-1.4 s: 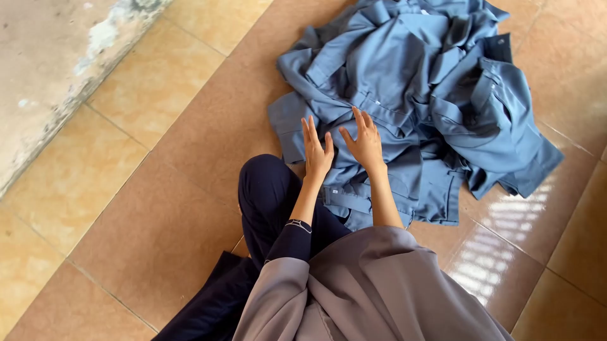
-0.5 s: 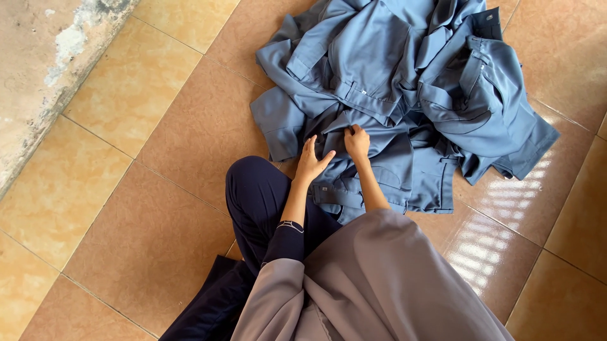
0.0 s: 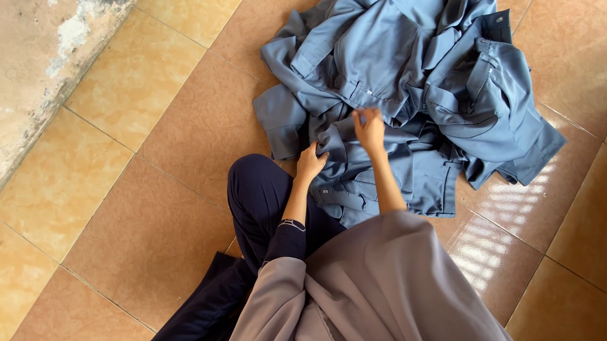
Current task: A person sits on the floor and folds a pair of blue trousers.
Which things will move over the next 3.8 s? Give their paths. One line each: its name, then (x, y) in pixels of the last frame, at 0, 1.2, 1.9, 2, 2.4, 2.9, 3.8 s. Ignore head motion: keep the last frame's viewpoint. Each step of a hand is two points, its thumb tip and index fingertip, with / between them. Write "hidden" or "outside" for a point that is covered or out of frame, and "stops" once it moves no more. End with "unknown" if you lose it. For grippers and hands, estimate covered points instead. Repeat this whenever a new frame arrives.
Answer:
blue trousers: (351, 144) (331, 104) (328, 117) (325, 120) (301, 127) (303, 136) (324, 121)
left hand: (327, 154)/(320, 145) (313, 139)/(301, 122) (296, 136)/(306, 134) (296, 137)/(305, 135) (296, 137)/(302, 138) (284, 142)/(290, 145) (303, 139)/(298, 137)
right hand: (352, 113)/(357, 114) (370, 145)/(381, 95) (325, 141)/(326, 137) (316, 143)/(317, 142) (323, 151)/(319, 98) (341, 125)/(334, 107) (400, 124)/(395, 99)

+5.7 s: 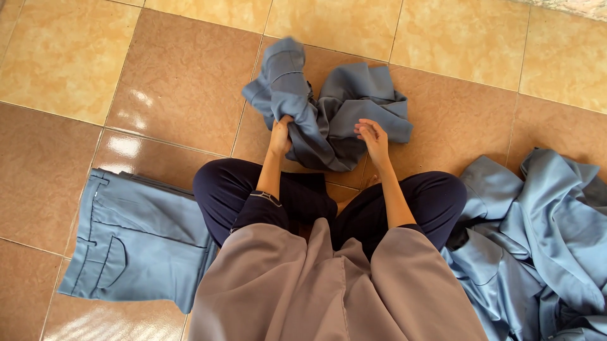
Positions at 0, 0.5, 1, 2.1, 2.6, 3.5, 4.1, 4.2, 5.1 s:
blue trousers: (327, 112) (340, 117) (338, 114) (348, 117) (352, 97) (340, 104) (338, 104) (340, 105) (346, 97)
left hand: (296, 114)/(286, 107) (313, 121)/(327, 121) (318, 136)/(316, 129) (310, 136)/(317, 120) (278, 106)/(264, 94) (271, 112)/(279, 114) (272, 107)/(278, 114) (276, 108)/(286, 115) (286, 117)/(278, 82)
right hand: (362, 127)/(360, 120) (356, 129)/(369, 119) (311, 181)/(316, 146) (374, 101)/(377, 98) (363, 113)/(363, 101) (358, 137)/(357, 112) (311, 164)/(318, 137) (312, 164)/(319, 138) (414, 87)/(415, 105)

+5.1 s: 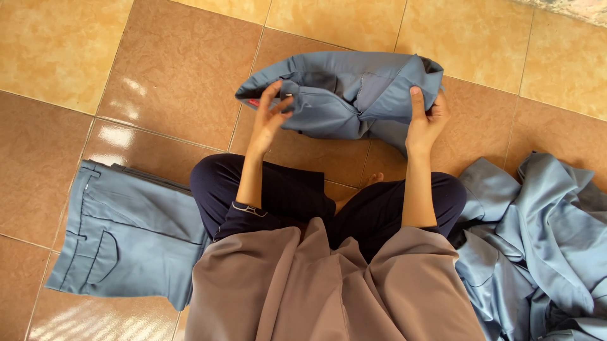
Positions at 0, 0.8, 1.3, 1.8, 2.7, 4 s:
blue trousers: (346, 97) (376, 101) (384, 101) (373, 109) (361, 107) (399, 49)
left hand: (287, 117)/(279, 82) (323, 149)/(327, 115) (310, 115)/(301, 108) (316, 121)/(321, 91) (296, 88)/(291, 81) (217, 34)/(218, 39)
right hand: (414, 87)/(415, 105) (457, 74)/(457, 74) (471, 54)/(470, 76) (349, 81)/(352, 61) (349, 84)/(355, 84) (514, 53)/(514, 49)

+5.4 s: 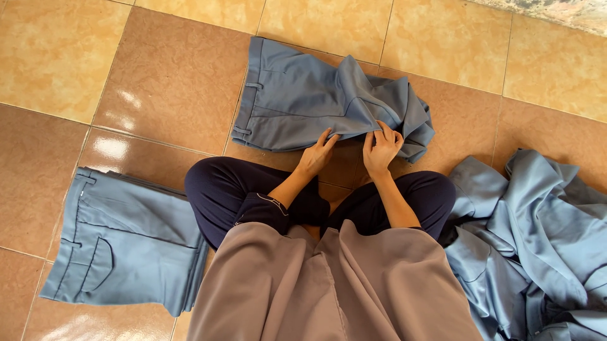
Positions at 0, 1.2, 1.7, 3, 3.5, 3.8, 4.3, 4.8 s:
blue trousers: (327, 104) (254, 73) (282, 70) (303, 95) (314, 33) (322, 94) (314, 111) (300, 111)
left hand: (330, 147)/(337, 135) (217, 17)/outside (180, 18)/(177, 15) (199, 37)/(206, 42) (226, 20)/outside (232, 108)/(223, 99) (303, 153)/(282, 120) (289, 145)/(271, 123)
right hand: (372, 127)/(370, 132) (365, 129)/(367, 125) (432, 106)/(441, 105) (432, 116)/(427, 112) (540, 82)/(544, 67) (417, 142)/(409, 140) (393, 149)/(390, 148) (372, 159)/(377, 138)

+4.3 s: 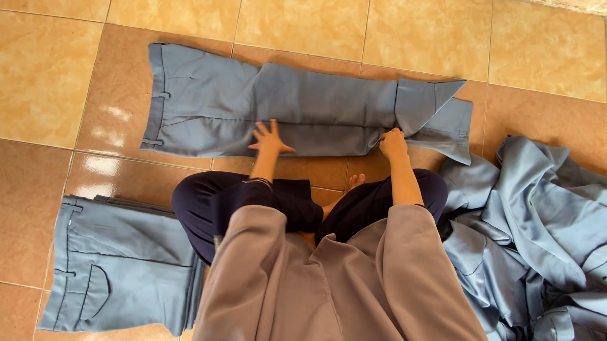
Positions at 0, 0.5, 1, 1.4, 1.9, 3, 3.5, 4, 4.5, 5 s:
blue trousers: (303, 109) (289, 109) (266, 112) (267, 113) (250, 109) (242, 108) (241, 108) (276, 114) (266, 111) (255, 116)
left hand: (295, 151)/(272, 120) (281, 145)/(262, 124) (253, 144)/(227, 135) (278, 135)/(255, 110) (276, 142)/(263, 125) (291, 150)/(288, 145) (295, 136)/(280, 134) (306, 156)/(298, 131) (308, 159)/(303, 130) (317, 126)/(322, 134)
right hand: (384, 142)/(381, 141) (364, 153)/(367, 132) (378, 142)/(397, 131) (381, 143)/(400, 135) (375, 142)/(385, 136) (381, 144)/(392, 145) (383, 132)/(393, 133) (458, 119)/(466, 123) (375, 124)/(380, 112) (332, 146)/(329, 137)

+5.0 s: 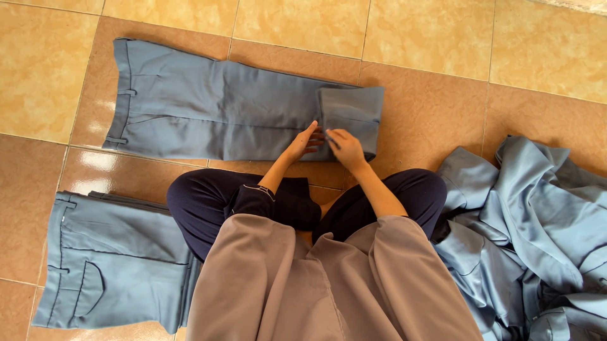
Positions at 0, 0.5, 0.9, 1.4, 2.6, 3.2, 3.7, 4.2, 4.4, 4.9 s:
blue trousers: (251, 109) (244, 107) (234, 105) (227, 106) (286, 109) (288, 107) (296, 105) (347, 107) (340, 106) (322, 106)
left hand: (314, 120)/(320, 129) (296, 125)/(290, 107) (241, 101)/(239, 81) (255, 138)/(236, 124) (294, 135)/(294, 131) (296, 140)/(289, 123) (299, 136)/(282, 121) (298, 138)/(280, 119) (299, 138)/(280, 119) (320, 126)/(319, 129)
right hand: (329, 140)/(326, 131) (339, 137)/(349, 121) (334, 141)/(348, 125) (330, 139)/(331, 131) (394, 134)/(395, 128) (392, 130)/(402, 134) (401, 110)/(413, 112) (440, 104)/(446, 105) (404, 106)/(418, 97) (335, 129)/(334, 130)

